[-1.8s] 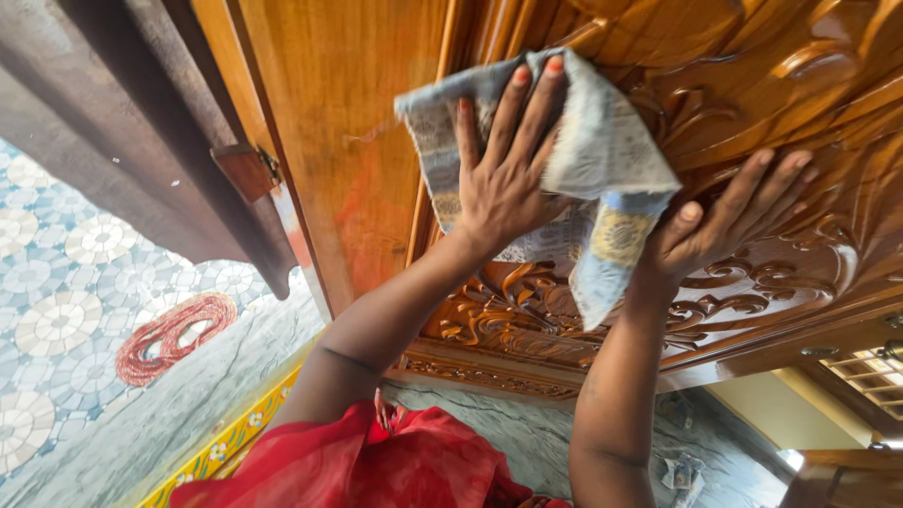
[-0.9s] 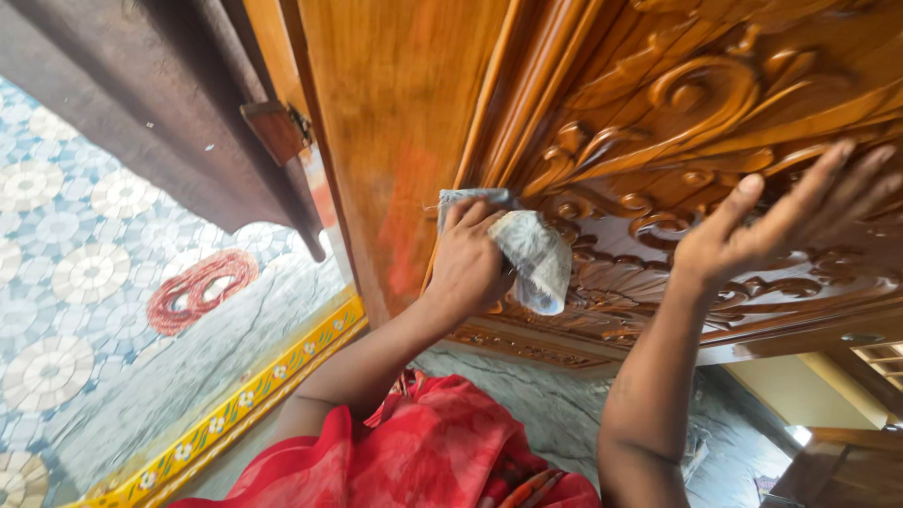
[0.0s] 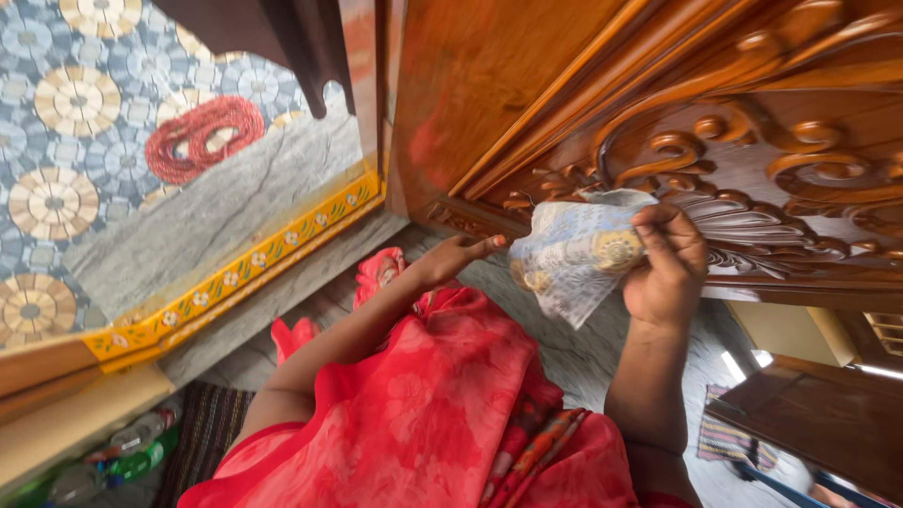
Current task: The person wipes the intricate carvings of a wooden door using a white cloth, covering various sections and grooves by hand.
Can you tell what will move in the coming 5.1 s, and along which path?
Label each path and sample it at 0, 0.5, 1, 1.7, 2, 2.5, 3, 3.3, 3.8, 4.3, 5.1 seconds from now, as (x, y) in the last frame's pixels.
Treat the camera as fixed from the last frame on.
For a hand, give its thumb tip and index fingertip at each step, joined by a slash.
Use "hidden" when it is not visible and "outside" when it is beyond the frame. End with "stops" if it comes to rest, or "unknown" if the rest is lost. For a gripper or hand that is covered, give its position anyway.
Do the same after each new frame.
patterned white and blue cloth: (581, 251) (565, 214) (509, 237) (553, 71) (554, 13) (525, 63) outside outside outside (457, 58) (464, 59)
left hand: (501, 243)/(491, 244) (473, 233)/(484, 208) (485, 220)/(491, 206) (601, 82)/outside (619, 39)/outside (586, 72)/(603, 44) outside (654, 30)/outside outside (554, 97)/(502, 4) (572, 99)/(551, 30)
right hand: (645, 223)/(645, 219) (628, 245)/(648, 214) (642, 182)/(649, 170) (752, 56)/outside (724, 64)/outside (712, 84)/(832, 22) (736, 70)/outside (694, 93)/(863, 37) (724, 82)/(869, 30) (704, 94)/(832, 46) (717, 108)/(854, 75)

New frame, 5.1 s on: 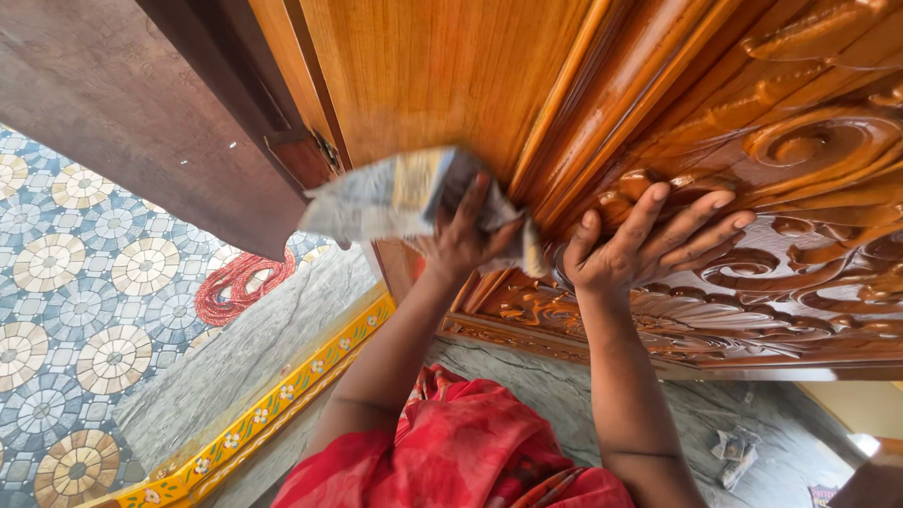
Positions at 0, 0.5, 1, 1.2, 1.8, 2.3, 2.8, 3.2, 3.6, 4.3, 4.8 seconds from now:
patterned white and blue cloth: (423, 205) (449, 126) (449, 231) (447, 239) (421, 181) (434, 185) (438, 225) (449, 140) (440, 201) (458, 99) (434, 269)
left hand: (514, 221)/(480, 179) (549, 164)/(500, 99) (497, 242)/(482, 219) (498, 242)/(483, 215) (535, 202)/(474, 144) (516, 209)/(471, 152) (506, 231)/(500, 208) (546, 186)/(509, 121) (520, 216)/(500, 171) (588, 95)/(545, 27) (488, 284)/(474, 255)
right hand: (597, 217)/(666, 186) (587, 236)/(675, 193) (595, 226)/(665, 197) (593, 222)/(658, 190) (596, 232)/(665, 202) (593, 220)/(657, 185) (606, 217)/(673, 187) (605, 224)/(669, 194) (608, 223)/(675, 193) (609, 226)/(674, 194) (612, 234)/(671, 201)

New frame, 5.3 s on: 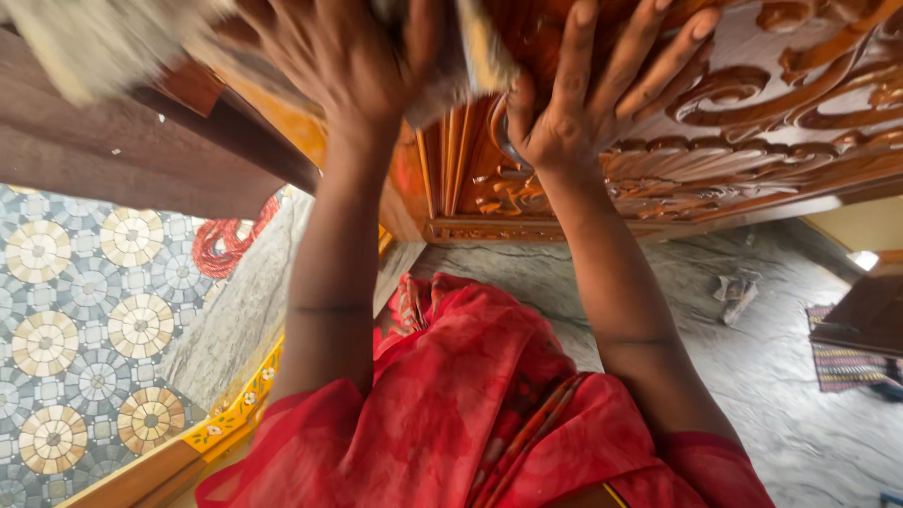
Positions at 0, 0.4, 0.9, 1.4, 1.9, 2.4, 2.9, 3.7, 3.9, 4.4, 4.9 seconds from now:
patterned white and blue cloth: (379, 175) (387, 173) (247, 7) (370, 164) (307, 98) (364, 67) (581, 66) (606, 75) (616, 95) (627, 116) (664, 113)
right hand: (525, 53)/outside (531, 76)/outside (522, 82)/outside (509, 66)/outside (496, 74)/outside (441, 153)/(474, 93) (556, 69)/outside (561, 52)/(675, 9) (588, 56)/(701, 30) (698, 71)/(733, 70) (624, 85)/(661, 52)

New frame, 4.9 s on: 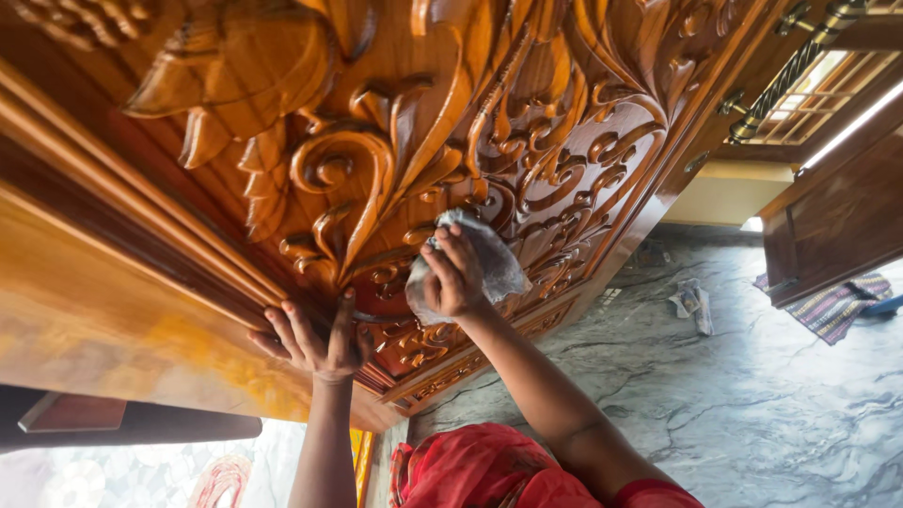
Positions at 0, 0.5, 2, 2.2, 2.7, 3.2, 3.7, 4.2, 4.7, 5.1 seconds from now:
patterned white and blue cloth: (470, 264) (498, 243) (495, 263) (501, 249) (527, 217) (542, 223) (558, 210) (574, 191) (527, 262) (498, 271)
left hand: (358, 324)/(345, 290) (362, 324)/(345, 295) (348, 322)/(338, 298) (348, 327)/(336, 301) (342, 328)/(328, 305) (340, 328)/(328, 307) (375, 308)/(333, 290) (370, 315)/(329, 296) (306, 376)/(248, 369) (236, 406)/(181, 416)
right hand: (438, 260)/(439, 239) (475, 246)/(506, 206) (486, 261)/(519, 223) (487, 246)/(525, 208) (508, 218)/(557, 188) (536, 202)/(573, 171) (550, 193)/(585, 171) (568, 175)/(605, 143) (498, 271)/(536, 236) (484, 259)/(488, 242)

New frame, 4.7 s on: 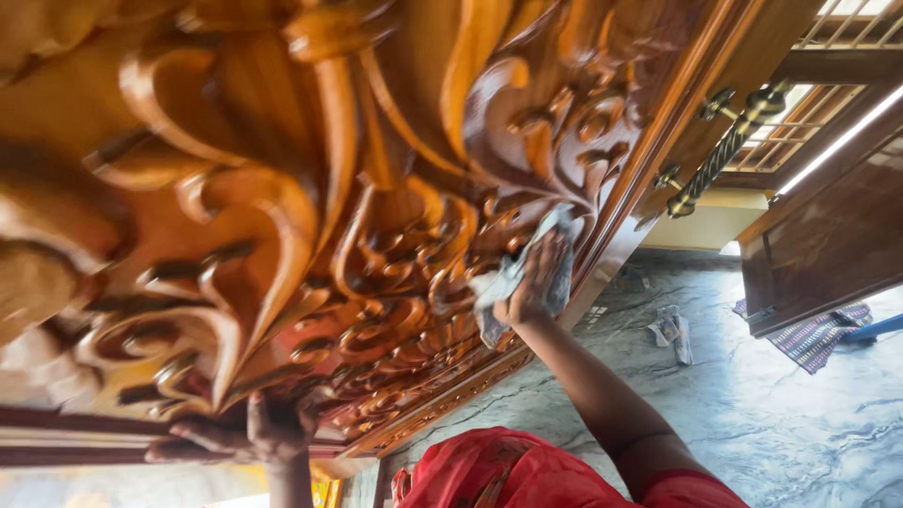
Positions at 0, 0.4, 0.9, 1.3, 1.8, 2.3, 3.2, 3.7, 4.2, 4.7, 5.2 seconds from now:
patterned white and blue cloth: (526, 275) (497, 285) (459, 291) (431, 263) (428, 268) (378, 289) (319, 311) (354, 317) (322, 320) (350, 334) (270, 382)
left hand: (306, 401)/(246, 397) (234, 435)/(177, 447) (395, 314)/(348, 302) (392, 322)/(364, 309) (386, 327)/(362, 316) (400, 350)/(366, 348) (385, 271)/(267, 274) (418, 279)/(323, 274) (409, 272)/(292, 287) (411, 307)/(352, 283) (321, 325)/(220, 335)
right hand: (497, 286)/(534, 249) (482, 274)/(485, 257) (428, 282)/(462, 226) (398, 263)/(414, 218) (394, 272)/(443, 204) (338, 296)/(314, 269) (463, 270)/(467, 216) (450, 262)/(463, 208) stops

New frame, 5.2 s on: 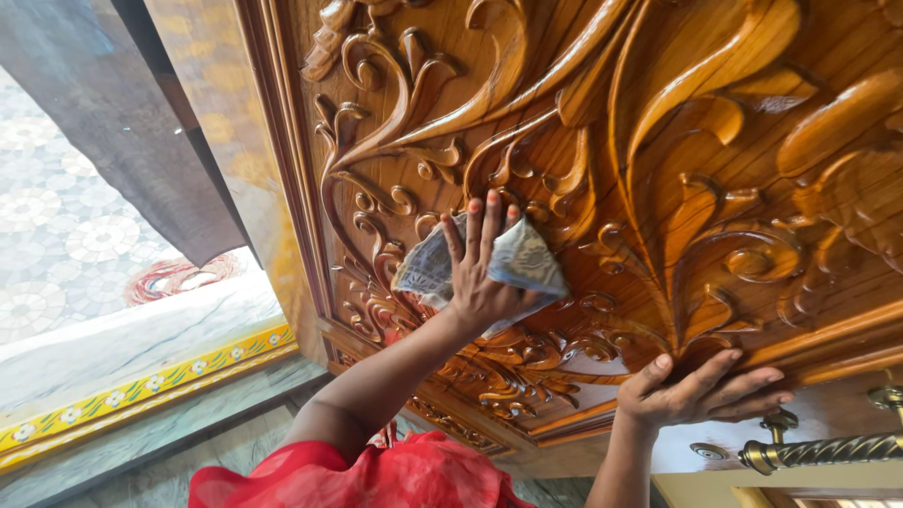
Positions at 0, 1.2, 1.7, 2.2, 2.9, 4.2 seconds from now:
patterned white and blue cloth: (480, 265) (494, 236) (508, 236) (555, 250) (371, 159) (365, 212)
left hand: (547, 281)/(508, 211) (558, 293)/(542, 228) (567, 295)/(551, 220) (617, 316)/(595, 260) (441, 179)/(400, 141) (428, 243)/(412, 231)
right hand: (670, 363)/(737, 351) (673, 370)/(743, 358) (671, 368)/(741, 358) (642, 367)/(729, 369) (641, 371)/(725, 369) (636, 368)/(719, 367)

